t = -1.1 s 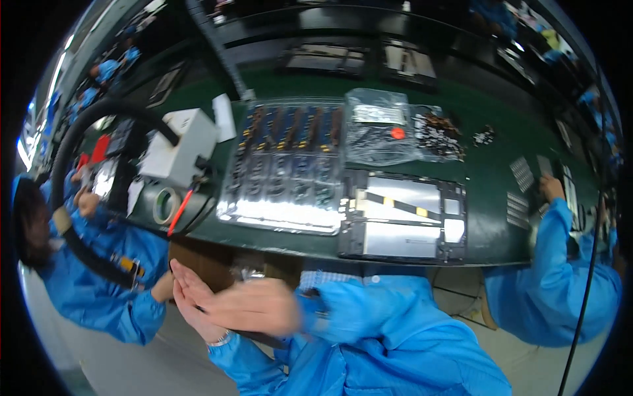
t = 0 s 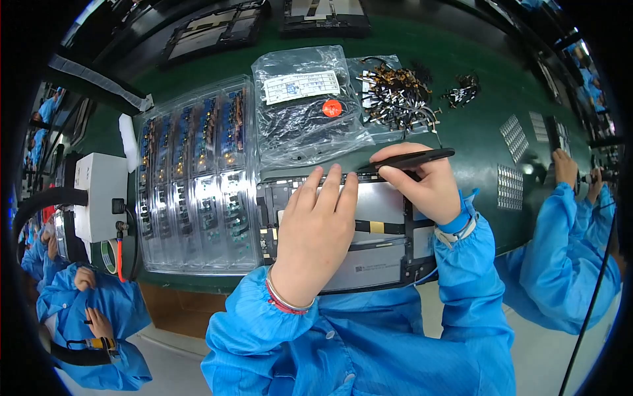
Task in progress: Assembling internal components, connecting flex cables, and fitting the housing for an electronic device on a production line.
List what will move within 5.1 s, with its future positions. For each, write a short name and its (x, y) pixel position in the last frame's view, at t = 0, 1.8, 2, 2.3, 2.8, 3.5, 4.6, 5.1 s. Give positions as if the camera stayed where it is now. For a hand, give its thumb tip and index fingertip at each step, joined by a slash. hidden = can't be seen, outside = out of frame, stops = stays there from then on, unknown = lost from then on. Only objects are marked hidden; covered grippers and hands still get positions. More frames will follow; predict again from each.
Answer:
black tweezers: (408, 159) (405, 169) (405, 167) (404, 170) (405, 172) (404, 168) (454, 355) (440, 348)
right hand: (383, 174)/(374, 160) (380, 181)/(374, 167) (382, 180)/(373, 167) (383, 180)/(373, 165) (383, 182)/(375, 167) (385, 179)/(374, 165) (429, 347)/(414, 336) (410, 339)/(395, 331)

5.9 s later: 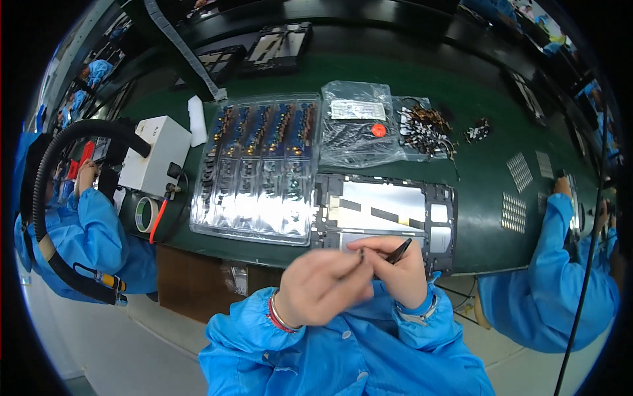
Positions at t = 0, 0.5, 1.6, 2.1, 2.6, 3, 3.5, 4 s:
black tweezers: (398, 252) (371, 297) (373, 298) (392, 301) (359, 326) (402, 302) (466, 280) (419, 202)
thin black flex cable with small board: (361, 255) (364, 232) (333, 267) (343, 270) (339, 258) (369, 246) (433, 250) (403, 181)
left hand: (360, 279)/(363, 269) (340, 265)/(349, 256) (309, 263)/(301, 243) (340, 273)/(338, 258) (324, 266)/(323, 258) (264, 140)/(262, 137) (253, 147)/(256, 137) (365, 187)/(384, 153)
right hand: (360, 252)/(349, 246) (357, 272)/(355, 256) (340, 296)/(333, 286) (342, 280)/(345, 264) (335, 283)/(337, 265) (372, 264)/(373, 250) (439, 250)/(441, 239) (421, 193)/(416, 178)

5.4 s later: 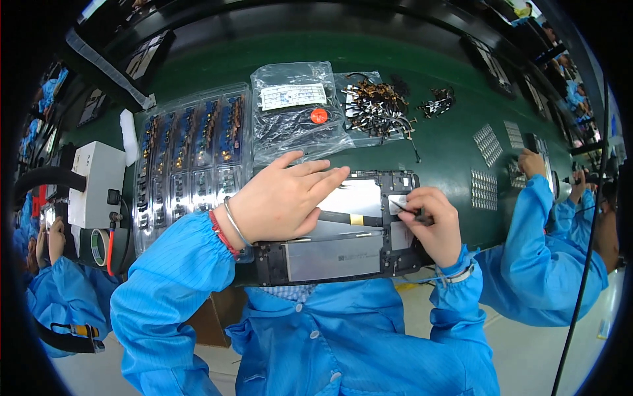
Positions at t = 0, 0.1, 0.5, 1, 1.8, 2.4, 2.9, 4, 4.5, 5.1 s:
black tweezers: (413, 212) (419, 200) (448, 191) (432, 183) (425, 174) (426, 176) (368, 196) (455, 218) (406, 208) (364, 200)
tablet assembly with black frame and silver back: (338, 228) (338, 228) (338, 228) (338, 228) (338, 228) (338, 228) (325, 226) (425, 230) (405, 255) (336, 227)
thin black flex cable with small board: hidden hidden (371, 186) (372, 189) (376, 187) (386, 186) (358, 191) stops
left hand: (312, 204)/(344, 167) (310, 204)/(339, 175) (310, 208)/(339, 184) (312, 207)/(336, 186) (312, 205)/(335, 190) (344, 207)/(345, 204) (328, 321)/(347, 309) (406, 300)/(409, 252) (388, 297)/(444, 283) (358, 264)/(368, 249)
right hand: (405, 211)/(410, 202) (407, 206)/(412, 199) (412, 188)/(412, 179) (405, 187)/(415, 164) (402, 186)/(411, 159) (407, 182)/(417, 155) (383, 192)/(358, 169) (430, 201)/(428, 151) (472, 190)/(486, 146) (380, 202)/(357, 166)

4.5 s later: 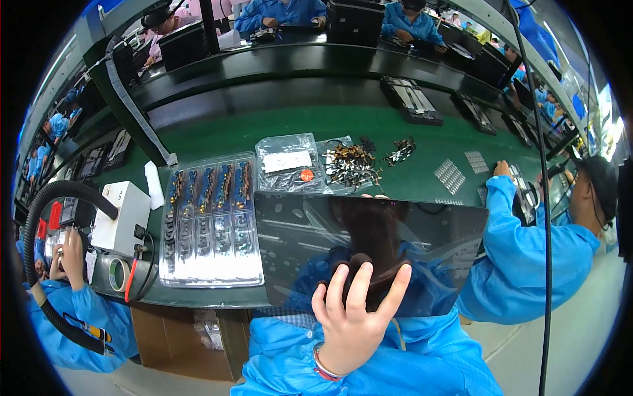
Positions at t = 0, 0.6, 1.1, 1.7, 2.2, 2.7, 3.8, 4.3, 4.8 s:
black tweezers: (370, 231) (342, 235) hidden hidden hidden hidden hidden (415, 263) (373, 236)
tablet assembly with black frame and silver back: (368, 255) (324, 256) (325, 254) (266, 135) (208, 119) (186, 118) stops
tablet assembly with black frame and silver back: (412, 100) (412, 100) (412, 100) (412, 100) (412, 100) (412, 100) (340, 91) (292, 239) (350, 262)
left hand: (366, 297)/(402, 271) (343, 282)/(350, 272) (276, 313)/(262, 294) (245, 296)/(227, 287) (250, 282)/(223, 269) (249, 280)/(221, 265) (246, 269)/(228, 246) (276, 306)/(256, 257) (307, 333)/(305, 309)
right hand: (414, 206)/(412, 171) (355, 235)/(334, 210) (393, 252)/(399, 230) (362, 152)/(357, 147) (247, 109)/(251, 115) (252, 95)/(253, 97) (363, 114)/(366, 119) (407, 254)/(374, 237) (372, 292)/(369, 286)

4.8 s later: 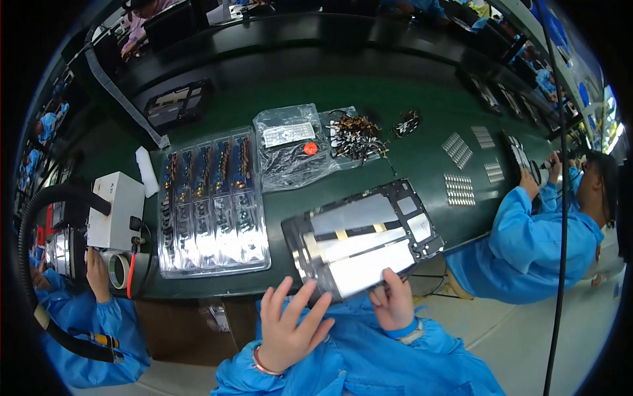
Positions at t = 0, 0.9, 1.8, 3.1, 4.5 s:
black tweezers: (390, 213) (323, 171) (373, 190) (266, 305) (371, 187)
tablet assembly with black frame and silver back: (362, 239) (337, 230) stops
left hand: (322, 316)/(319, 293) (321, 208)/(297, 188) (315, 212)/(296, 190) (173, 332)/(179, 307) (329, 210)/(327, 186)
right hand: (385, 270)/(382, 263) (307, 182)/(302, 172) (354, 198)/(348, 189) (249, 317)/(236, 309) (354, 193)/(348, 183)

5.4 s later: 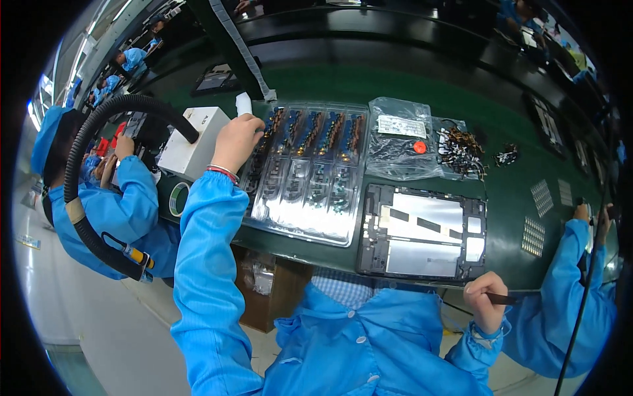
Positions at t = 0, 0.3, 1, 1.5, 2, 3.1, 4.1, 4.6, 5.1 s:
black tweezers: (497, 298) (488, 300) (469, 291) (415, 258) (405, 286) (378, 297) (426, 284) (406, 316) (448, 293)
thin black flex cable with small board: hidden hidden (258, 134) (380, 259) (398, 235) (346, 264) (383, 269) (373, 273) (410, 267)
left hand: (259, 132)/(259, 126) (263, 129)/(265, 124) (252, 134)/(255, 127) (355, 293)/(366, 291) (380, 269)/(390, 254) (225, 269)/(223, 265) (372, 270)/(369, 262) (362, 267)/(365, 258) (323, 132)/(323, 131)
right hand: (477, 295)/(471, 291) (463, 293)/(457, 294) (452, 287)/(442, 289) (379, 263)/(365, 259) (382, 279)/(385, 259) (361, 303)/(351, 276) (385, 274)/(388, 262) (374, 285)/(378, 272) (410, 275)/(416, 263)

